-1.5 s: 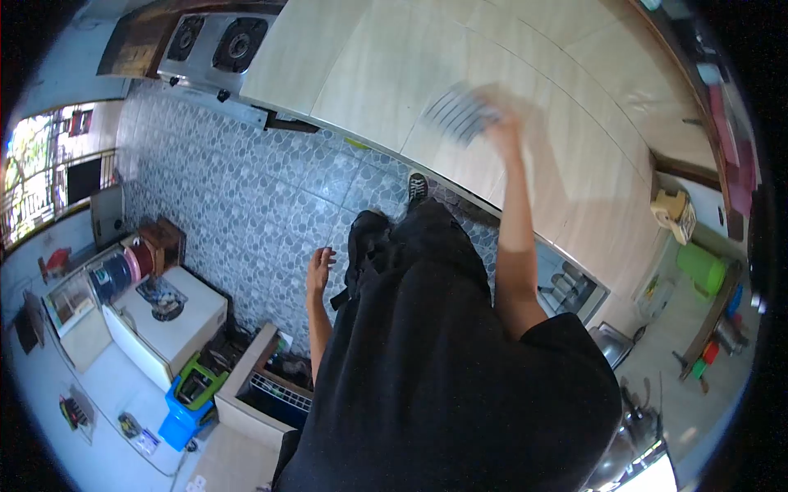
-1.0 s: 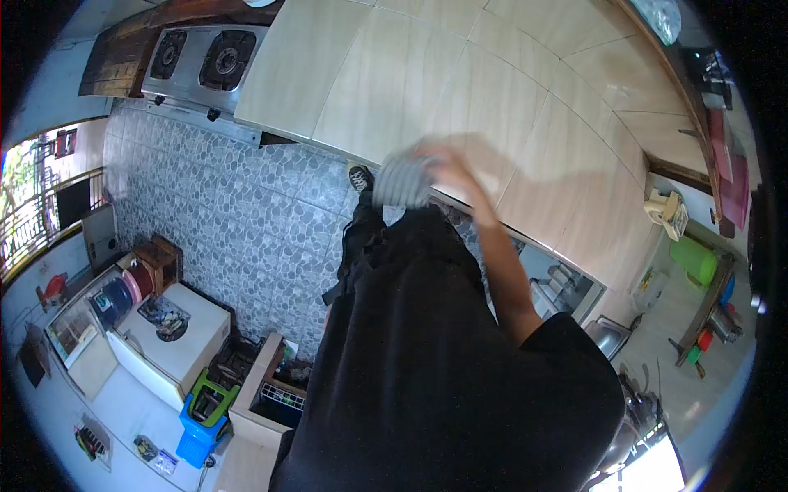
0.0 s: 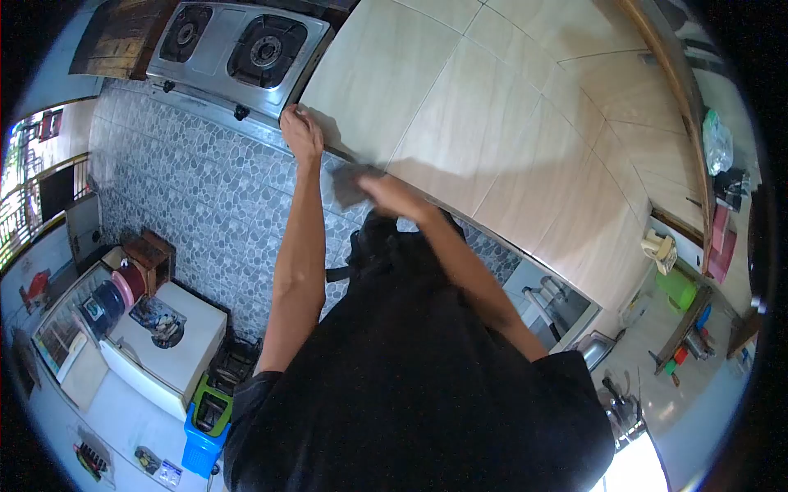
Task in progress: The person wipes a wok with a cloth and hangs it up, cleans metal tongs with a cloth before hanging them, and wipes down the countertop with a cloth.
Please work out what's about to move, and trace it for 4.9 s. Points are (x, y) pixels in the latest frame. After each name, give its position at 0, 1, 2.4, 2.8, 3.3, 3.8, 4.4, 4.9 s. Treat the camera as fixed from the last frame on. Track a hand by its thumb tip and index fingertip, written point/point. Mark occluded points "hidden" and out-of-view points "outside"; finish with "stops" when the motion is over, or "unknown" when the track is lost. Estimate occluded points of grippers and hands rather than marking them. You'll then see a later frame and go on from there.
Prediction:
grey checkered cloth: (353, 183) outside (461, 87) (470, 139) (483, 171) (614, 262) (549, 205) (526, 204)
left hand: (305, 113)/(297, 107) (295, 98)/(293, 105) (296, 104)/(296, 111) (293, 104)/(289, 110) (364, 101)/(347, 85) (442, 228)/(440, 206) (397, 270)/(397, 267) (391, 263)/(385, 263)
right hand: (376, 192)/(372, 180) (455, 8)/outside (452, 115)/(451, 99) (497, 153)/(493, 136) (475, 207)/(471, 190) (609, 268)/(615, 264) (541, 227)/(542, 216) (517, 233)/(520, 216)

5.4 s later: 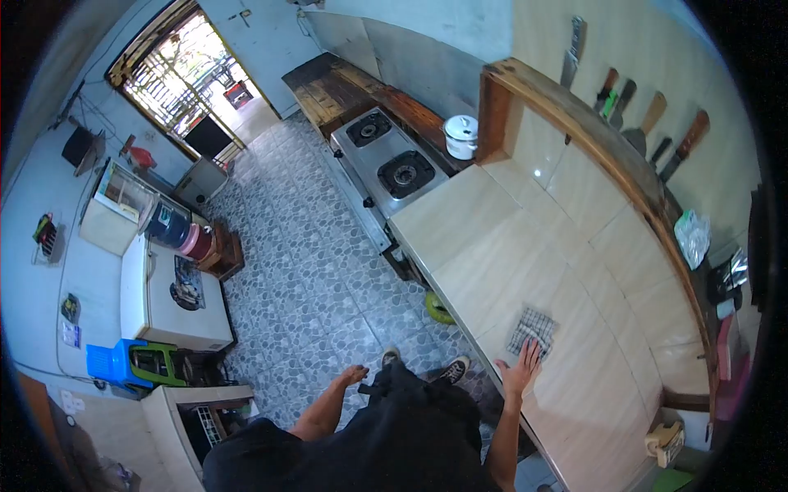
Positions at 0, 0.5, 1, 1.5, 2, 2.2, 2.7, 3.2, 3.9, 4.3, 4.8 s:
grey checkered cloth: (532, 333) (530, 333) (429, 357) (453, 303) (497, 300) (601, 322) (297, 313) (412, 229) (461, 283) (427, 291) (386, 237)
left hand: (368, 368)/(367, 375) (338, 373)/(339, 376) (311, 378)/(316, 381) (299, 394)/(304, 398) (299, 380)/(305, 384) (298, 387)/(305, 390) (301, 400)/(308, 402) (304, 402)/(312, 405) (318, 403)/(322, 406) (320, 333)/(324, 338) (333, 402)/(333, 408)
right hand: (498, 361)/(529, 339) (483, 361)/(524, 336) (442, 359)/(455, 349) (442, 322)/(443, 315) (500, 310)/(509, 309) (588, 323)/(591, 328) (307, 304)/(305, 300) (410, 245)/(415, 246) (470, 288)/(473, 286) (430, 303)/(427, 299) (393, 245)/(380, 236)

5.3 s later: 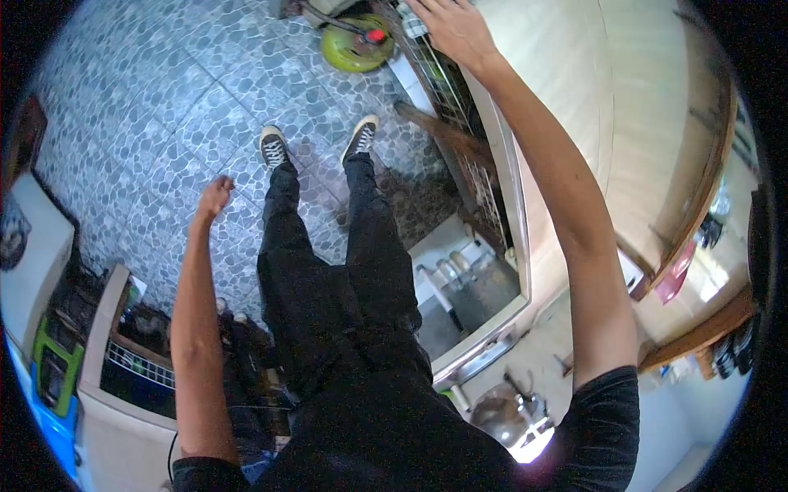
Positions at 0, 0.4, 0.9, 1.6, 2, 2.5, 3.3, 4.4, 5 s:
grey checkered cloth: (412, 21) (469, 126) (519, 215) (520, 292) (514, 261) (519, 309) (430, 371) (566, 261) (515, 282)
left hand: (229, 178)/(230, 183) (312, 74)/(324, 64) (556, 196)/(568, 189) (557, 195)/(564, 183) (555, 194)/(563, 183) (556, 194)/(562, 182) (557, 193)/(564, 183) (567, 201)/(573, 185) (533, 212)/(548, 203)
right hand: (432, 19)/outside (478, 126)/(476, 98) (507, 229)/(512, 216) (521, 295)/(523, 294) (516, 259)/(517, 255) (528, 316)/(531, 314) (435, 374)/(432, 366) (553, 261)/(569, 257) (511, 297)/(518, 286)

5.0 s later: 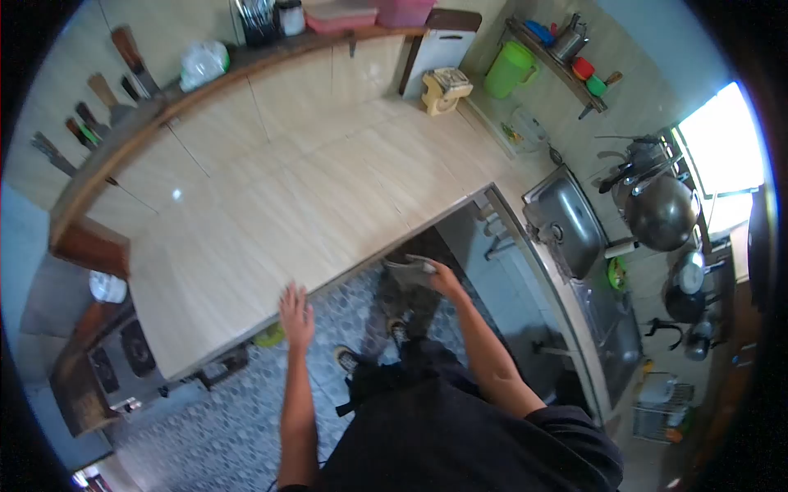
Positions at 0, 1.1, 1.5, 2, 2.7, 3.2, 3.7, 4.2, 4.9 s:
grey checkered cloth: (411, 271) (353, 319) (390, 263) (300, 243) (370, 185) (280, 260) (297, 256) (303, 409) (287, 390)
left hand: (308, 305)/(302, 288) (294, 375)/(299, 375) (324, 450)/(328, 452) (373, 436)/(374, 432) (374, 423)/(377, 419) (353, 435)/(361, 430) (367, 435)/(365, 430) (282, 408)/(283, 404) (310, 393)/(292, 392)
right hand: (427, 275)/(421, 261) (354, 311)/(362, 312) (396, 260)/(404, 248) (300, 260)/(287, 250) (364, 200)/(364, 187) (285, 257)/(286, 247) (307, 263)/(296, 255) (279, 402)/(271, 393) (278, 400)/(277, 383)

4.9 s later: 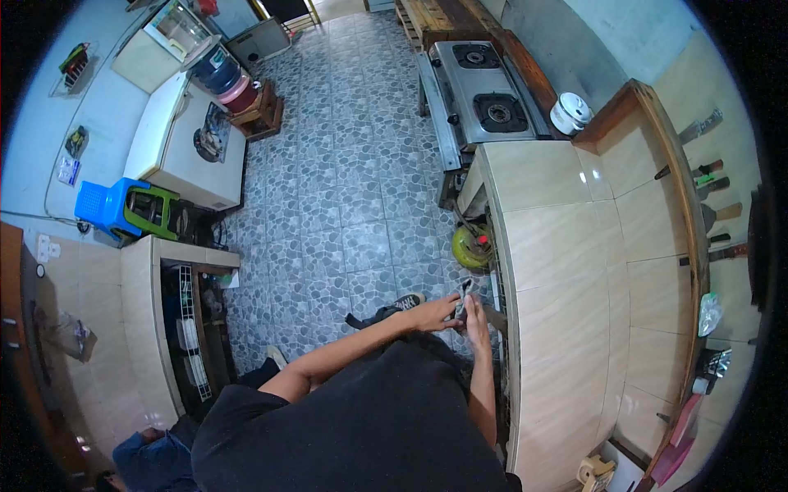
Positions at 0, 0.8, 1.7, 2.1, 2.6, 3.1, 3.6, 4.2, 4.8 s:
grey checkered cloth: (464, 299) (612, 324) (555, 328) (555, 328) (555, 328) (555, 328) (555, 328) (553, 324) (542, 311)
left hand: (458, 324)/(462, 303) (427, 315)/(427, 301) (374, 309)/(371, 310) (380, 302)/(376, 303) (384, 295)/(388, 290) (378, 265)/(368, 269) (426, 251)/(421, 256) (421, 240)/(415, 247) outside
right hand: (469, 297)/(472, 291) (604, 317)/(629, 315) (445, 343)/(446, 340) (448, 363)/(451, 359) (443, 372)/(445, 371) (491, 374)/(498, 375) (534, 331)/(553, 330) (538, 316)/(559, 316) (527, 297)/(546, 300)

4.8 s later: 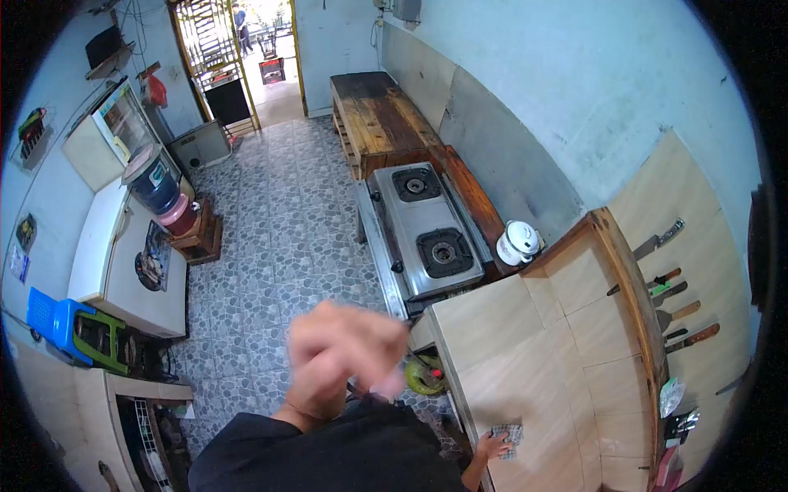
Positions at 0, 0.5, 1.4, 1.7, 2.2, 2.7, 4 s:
grey checkered cloth: (506, 439) (505, 432) (491, 409) (419, 374) (415, 382) (428, 393) (444, 452)
left hand: (330, 364)/(387, 390) (177, 488)/outside (360, 308)/(382, 308) (412, 382)/(409, 369) (416, 372)/(417, 376) (424, 418)/(439, 385) (442, 459)/(461, 443)
right hand: (489, 436)/(508, 433) (490, 430)/(508, 426) (482, 416)/(491, 409) (425, 382)/(422, 381) (452, 377)/(439, 367) (447, 382)/(430, 378) (461, 457)/(464, 452)

